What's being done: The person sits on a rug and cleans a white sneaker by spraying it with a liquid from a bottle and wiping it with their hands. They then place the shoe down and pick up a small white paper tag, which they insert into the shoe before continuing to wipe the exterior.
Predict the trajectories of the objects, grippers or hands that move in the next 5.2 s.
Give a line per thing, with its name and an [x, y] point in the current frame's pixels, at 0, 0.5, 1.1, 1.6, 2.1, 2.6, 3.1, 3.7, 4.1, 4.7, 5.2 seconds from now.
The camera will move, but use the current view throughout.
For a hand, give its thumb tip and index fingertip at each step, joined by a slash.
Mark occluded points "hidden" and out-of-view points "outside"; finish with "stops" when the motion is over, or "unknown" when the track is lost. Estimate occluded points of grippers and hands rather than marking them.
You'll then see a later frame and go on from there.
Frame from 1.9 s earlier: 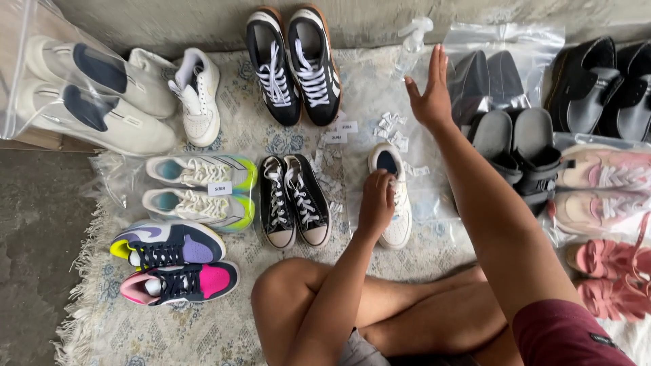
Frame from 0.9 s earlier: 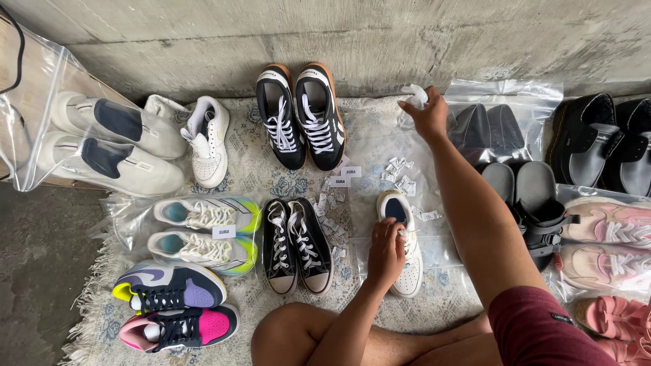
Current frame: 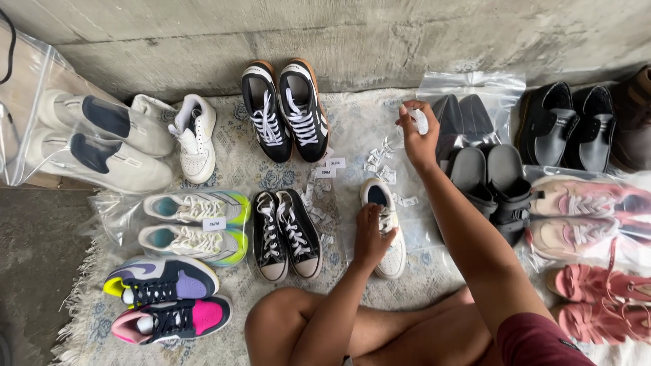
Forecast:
clear spray bottle: [415, 128] [429, 228] [427, 253] [463, 261] [454, 263] [442, 271] [435, 285] [433, 227] [433, 233] [410, 279] [405, 252]
left hand: [396, 229]/[382, 208] [407, 255]/[371, 214] [406, 264]/[367, 232] [396, 258]/[365, 231] [389, 262]/[362, 235] [394, 260]/[359, 232] [395, 258]/[362, 229] [396, 261]/[363, 232] [395, 262]/[363, 234] [395, 262]/[363, 233] [380, 246]/[393, 252]
right hand: [403, 108]/[405, 108] [411, 211]/[414, 205] [413, 241]/[411, 231] [435, 244]/[443, 239] [426, 253]/[435, 240] [412, 272]/[416, 245] [415, 287]/[421, 266] [408, 222]/[421, 207] [407, 231]/[424, 213] [383, 271]/[383, 260] [376, 246]/[382, 230]

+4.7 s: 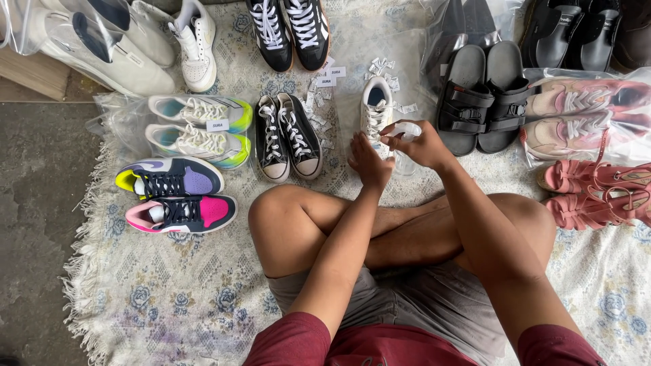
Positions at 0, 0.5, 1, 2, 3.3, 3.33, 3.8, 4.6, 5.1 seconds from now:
white sneaker: [376, 118] [375, 121] [372, 118] [383, 115] [383, 115] [383, 118] [381, 114] [388, 117] [389, 121]
clear spray bottle: [405, 144] [401, 125] [402, 104] outside [400, 8] stops
left hand: [393, 161]/[362, 133] [377, 134]/[390, 143] [392, 116]/[385, 104] [397, 128]/[371, 103] [383, 122]/[367, 113] [383, 124]/[367, 114] [382, 132]/[368, 114] [375, 130]/[370, 109] [380, 133]/[386, 119]
right hand: [380, 139]/[380, 130] [373, 119]/[379, 105] [388, 119]/[405, 101] outside [403, 78]/[404, 62] [400, 86]/[404, 70] [385, 134]/[393, 113] [406, 129]/[404, 112] [404, 133]/[395, 120]

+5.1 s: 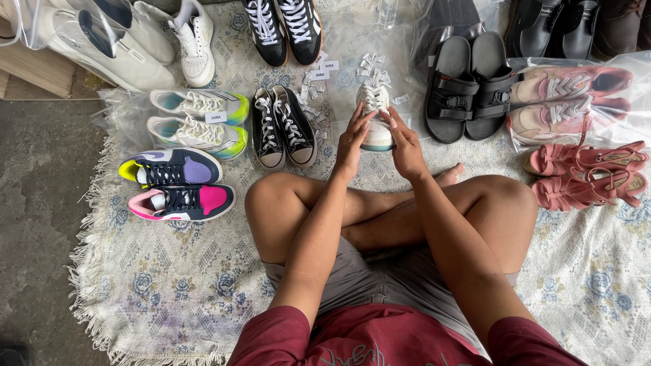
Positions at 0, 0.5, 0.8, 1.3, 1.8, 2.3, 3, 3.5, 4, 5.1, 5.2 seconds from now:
white sneaker: [376, 112] [376, 111] [375, 111] [373, 140] [372, 129] [371, 130] [371, 127] [367, 122] [364, 118] [273, 60] [257, 52]
left hand: [368, 123]/[374, 110] [365, 122]/[369, 114] [357, 121]/[358, 107] [383, 125]/[358, 111] [382, 135]/[373, 111] [378, 150]/[369, 115] [382, 142]/[367, 116] [377, 133]/[362, 114] [372, 134]/[358, 110] [289, 73]/[261, 53] [275, 67]/[245, 48]
right hand: [391, 122]/[381, 110] [393, 123]/[383, 112] [395, 123]/[389, 108] [380, 124]/[386, 118] [384, 118]/[385, 107] [383, 120]/[383, 108] [376, 121]/[381, 108] [376, 122]/[377, 108] [371, 126]/[372, 107] [292, 106]/[292, 76] [278, 101]/[273, 72]

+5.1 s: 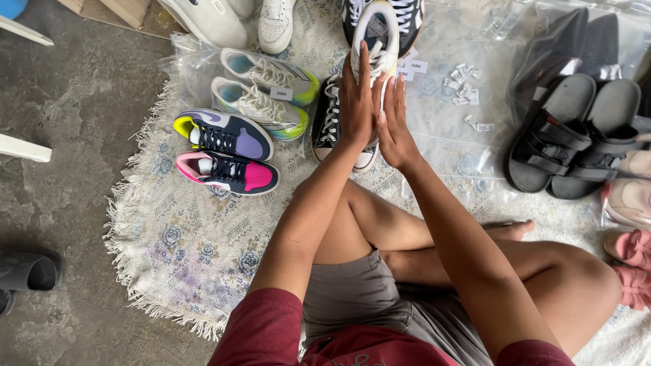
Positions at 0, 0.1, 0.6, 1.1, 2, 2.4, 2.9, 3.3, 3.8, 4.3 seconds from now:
white sneaker: [376, 59] [363, 47] outside outside outside outside outside stops
white sneaker: [277, 14] [277, 14] [277, 14] [277, 14] [277, 14] [277, 14] [277, 14] outside [282, 4] outside
left hand: [385, 74]/[364, 46] [371, 63]/[347, 35] outside outside outside outside outside outside [289, 5]/outside outside
right hand: [379, 115]/[390, 81] [366, 106]/[369, 71] [374, 132]/[375, 104] [388, 128]/[395, 101] [385, 127]/[391, 103] [370, 138]/[370, 123] [373, 135]/[371, 126] [375, 135]/[377, 119] [375, 135]/[383, 112] [375, 136]/[377, 117]

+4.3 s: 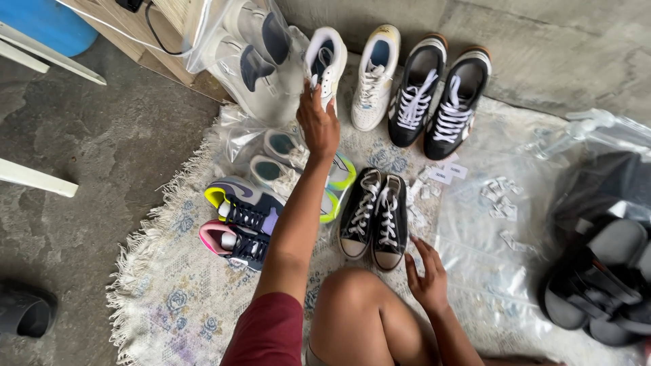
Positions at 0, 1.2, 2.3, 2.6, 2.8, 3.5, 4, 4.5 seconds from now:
white sneaker: [322, 73] [502, 260] [491, 266] [490, 264] [487, 264] [485, 267] stops
left hand: [330, 100]/[318, 87] [504, 290]/[497, 259] [503, 278]/[493, 265] [499, 270]/[495, 256] [497, 271]/[496, 256] [500, 267]/[486, 253] [498, 264]/[474, 253] [481, 272]/[483, 264]
right hand: [408, 257]/[414, 239] [513, 289]/[509, 272] [504, 284]/[519, 266] [503, 285]/[522, 263] [501, 281]/[523, 263] [500, 274]/[518, 274] [496, 268]/[517, 276] [495, 279]/[515, 273]

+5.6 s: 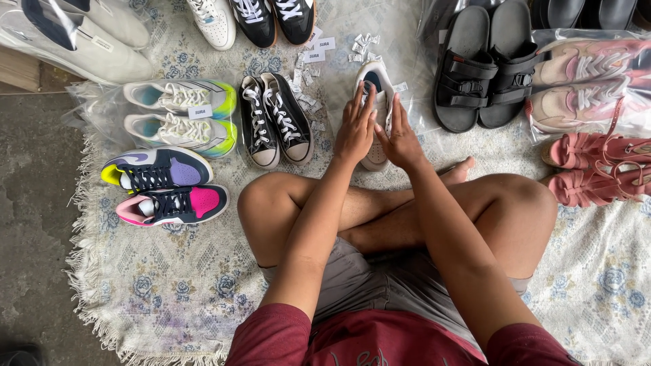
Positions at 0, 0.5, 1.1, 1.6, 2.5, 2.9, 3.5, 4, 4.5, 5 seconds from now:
white sneaker: [374, 114] [376, 108] [378, 112] [378, 110] [376, 129] [376, 119] [382, 114] [384, 111] [382, 114] [384, 117]
left hand: [374, 110]/[374, 84] [375, 136]/[361, 109] [378, 127]/[355, 106] [379, 127]/[357, 109] [379, 143]/[373, 108] [374, 120]/[380, 103] [346, 130]/[355, 113] [378, 133]/[384, 113] [348, 124]/[345, 105] [358, 137]/[350, 106]
right hand: [373, 122]/[393, 92] [370, 150]/[392, 119] [394, 142]/[401, 115] [382, 129]/[397, 110] [378, 128]/[381, 105] [390, 113]/[392, 92] [416, 113]/[428, 95] [395, 119]/[404, 95] [409, 117]/[424, 98] [409, 111]/[436, 91]

